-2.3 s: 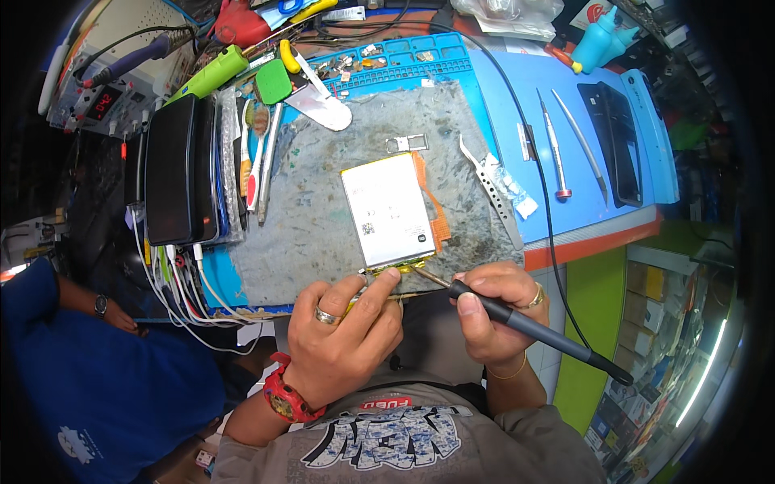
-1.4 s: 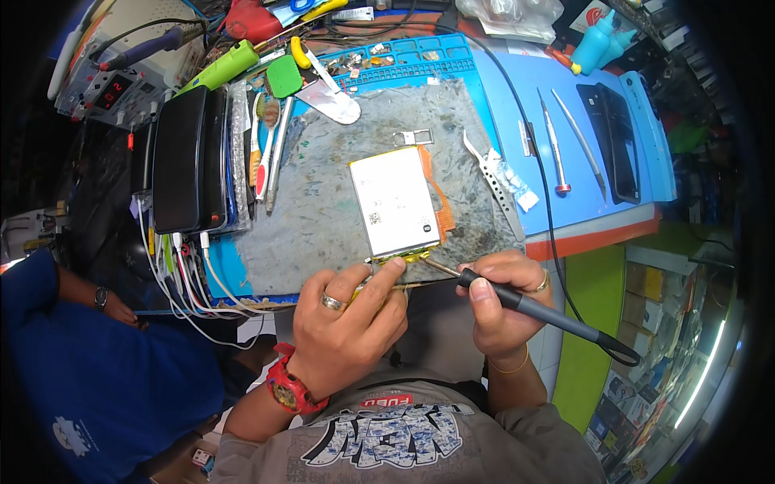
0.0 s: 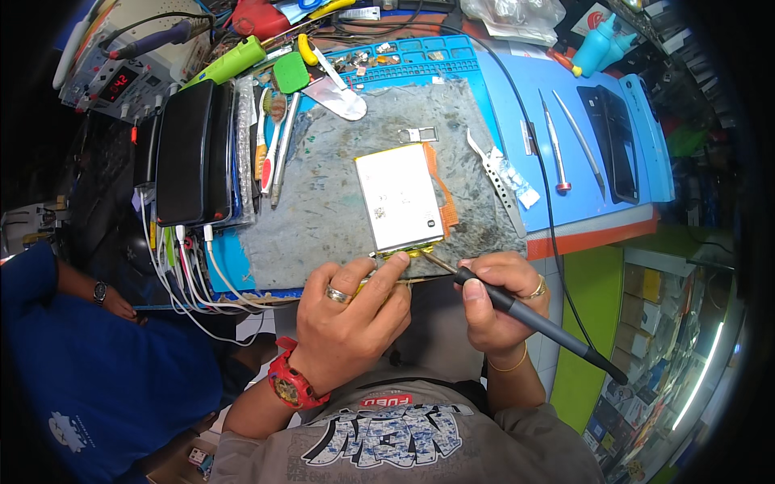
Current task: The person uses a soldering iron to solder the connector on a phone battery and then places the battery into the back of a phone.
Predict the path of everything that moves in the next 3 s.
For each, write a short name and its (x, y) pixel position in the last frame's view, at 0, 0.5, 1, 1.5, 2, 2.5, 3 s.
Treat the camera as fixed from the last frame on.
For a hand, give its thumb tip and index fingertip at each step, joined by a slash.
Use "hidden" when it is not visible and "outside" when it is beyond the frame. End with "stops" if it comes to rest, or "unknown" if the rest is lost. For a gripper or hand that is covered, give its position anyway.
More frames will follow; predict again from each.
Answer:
grey-handled soldering iron: (523, 313) (520, 311) (515, 318) (481, 341) (488, 342) (520, 334) (539, 319)
right hand: (467, 281)/(481, 271) (466, 281)/(479, 268) (461, 286)/(477, 273) (438, 298)/(462, 292) (443, 301)/(470, 294) (471, 306)/(496, 292) (494, 309)/(516, 286)

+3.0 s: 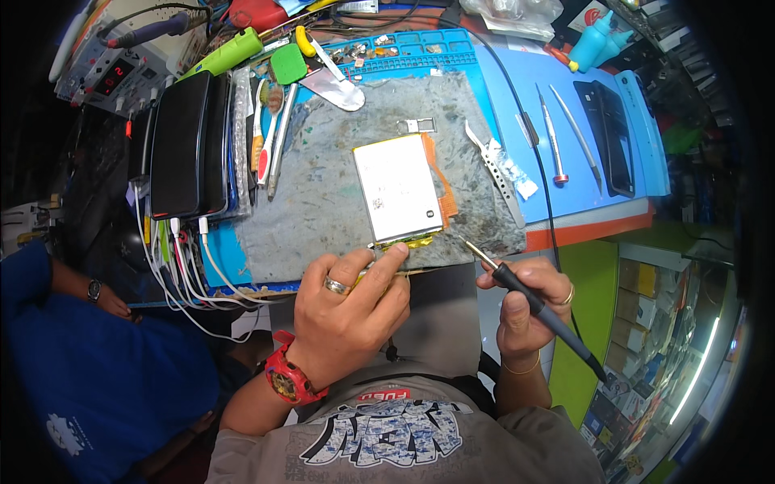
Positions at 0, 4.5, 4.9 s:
grey-handled soldering iron: (539, 310) (520, 296) (520, 296)
right hand: (493, 300)/(515, 277) (465, 263)/(482, 260) (460, 263)/(482, 259)

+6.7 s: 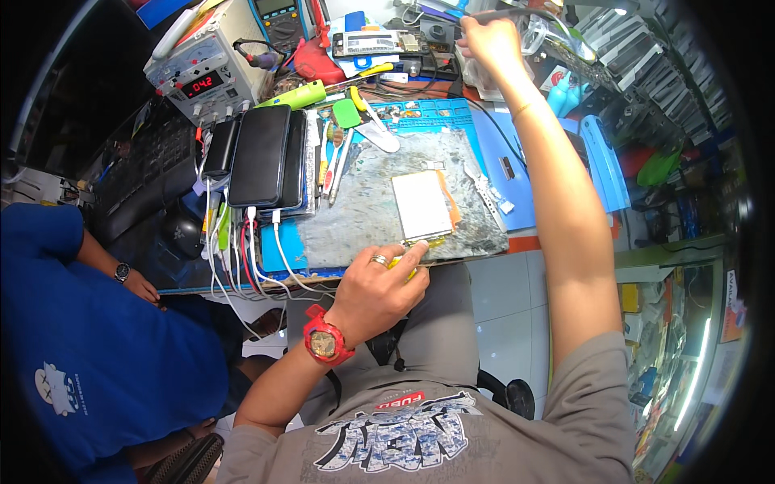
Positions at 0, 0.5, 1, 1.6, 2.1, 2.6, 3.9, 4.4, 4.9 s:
grey-handled soldering iron: (466, 24) hidden hidden (462, 48) (462, 48) (462, 48) hidden hidden hidden
silver phone battery with orange tab: (423, 204) (423, 204) (423, 204) (423, 204) (423, 204) (422, 204) (398, 380) (401, 379) (404, 373)
yellow solder wire spool: (401, 266) (397, 264) (398, 265) hidden hidden (328, 107) stops
left hand: (415, 279)/(415, 275) (414, 280)/(414, 276) (412, 280)/(415, 274) (317, 167)/(316, 173) (385, 125)/(381, 101) (415, 214)/(399, 165) (395, 396)/(390, 367) (396, 394)/(388, 378) (398, 392)/(390, 375)
right hand: (461, 22)/(466, 26) (424, 22)/(424, 28) (456, 214)/(440, 210) (468, 241)/(465, 223) (479, 295)/(484, 275) (474, 342)/(480, 322) (421, 370)/(430, 335) (432, 360)/(431, 336) (454, 338)/(439, 319)

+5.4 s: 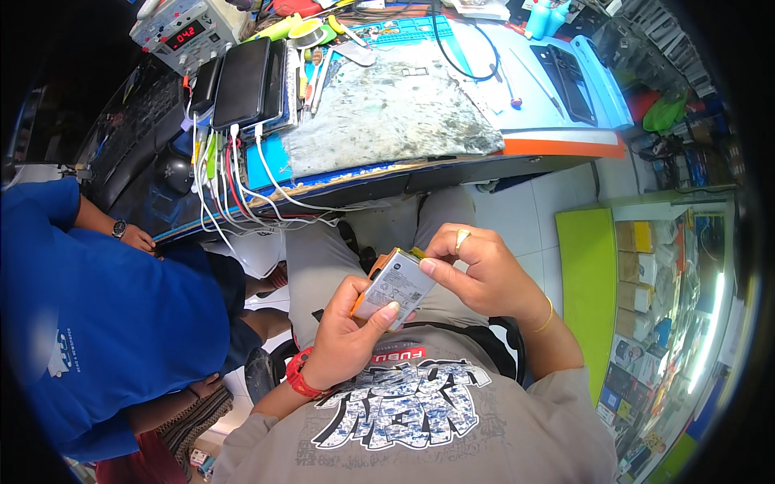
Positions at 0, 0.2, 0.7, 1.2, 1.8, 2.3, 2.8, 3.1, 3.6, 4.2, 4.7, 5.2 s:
silver phone battery with orange tab: (397, 288) (397, 287) (399, 285) (400, 285) (402, 285) (405, 288) (406, 297) (400, 297) (395, 292) (395, 289) (389, 279) (383, 280)
left hand: (393, 308)/(384, 296) (393, 309)/(386, 295) (394, 304)/(386, 293) (392, 303)/(385, 294) (399, 306)/(392, 292) (398, 306)/(391, 292) (395, 312)/(394, 291) (394, 311)/(389, 299) (389, 306)/(384, 296) (386, 301)/(380, 290) (385, 294)/(380, 273) (382, 295)/(373, 284)
right hand: (430, 268)/(434, 265) (427, 264)/(433, 263) (439, 267)/(438, 264) (444, 262)/(444, 256) (438, 258)/(441, 258) (455, 238)/(446, 248) (439, 268)/(430, 273) (429, 276)/(424, 276) (418, 267)/(424, 264) (427, 289)/(417, 250) (438, 266)/(426, 259) (427, 266)/(426, 257)

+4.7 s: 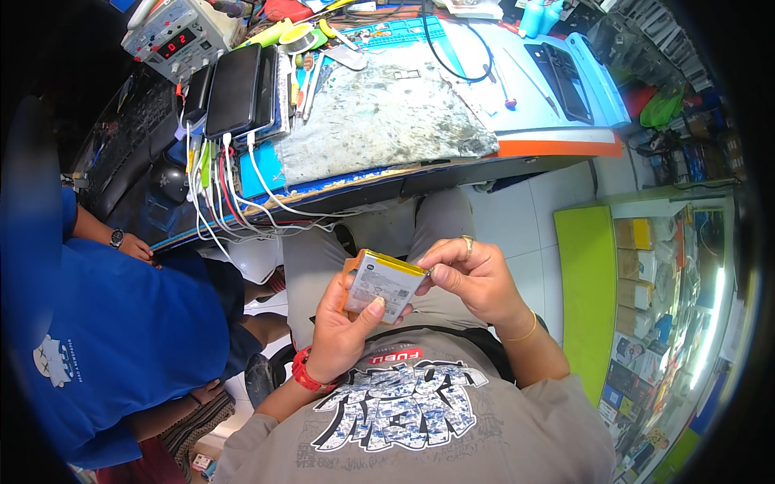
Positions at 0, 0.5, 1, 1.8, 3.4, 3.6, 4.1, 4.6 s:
silver phone battery with orange tab: (384, 286) (378, 287) (384, 294) (375, 275) (506, 221) (492, 235) stops
left hand: (380, 301)/(375, 280) (378, 301)/(368, 290) (380, 308)/(371, 298) (373, 292)/(364, 279) (359, 53)/(347, 34) outside (353, 1)/outside outside
right hand: (432, 272)/(420, 264) (421, 272)/(420, 263) (425, 279)/(413, 259) (424, 264)/(411, 247) (518, 229)/(512, 228) (504, 245)/(499, 241) stops

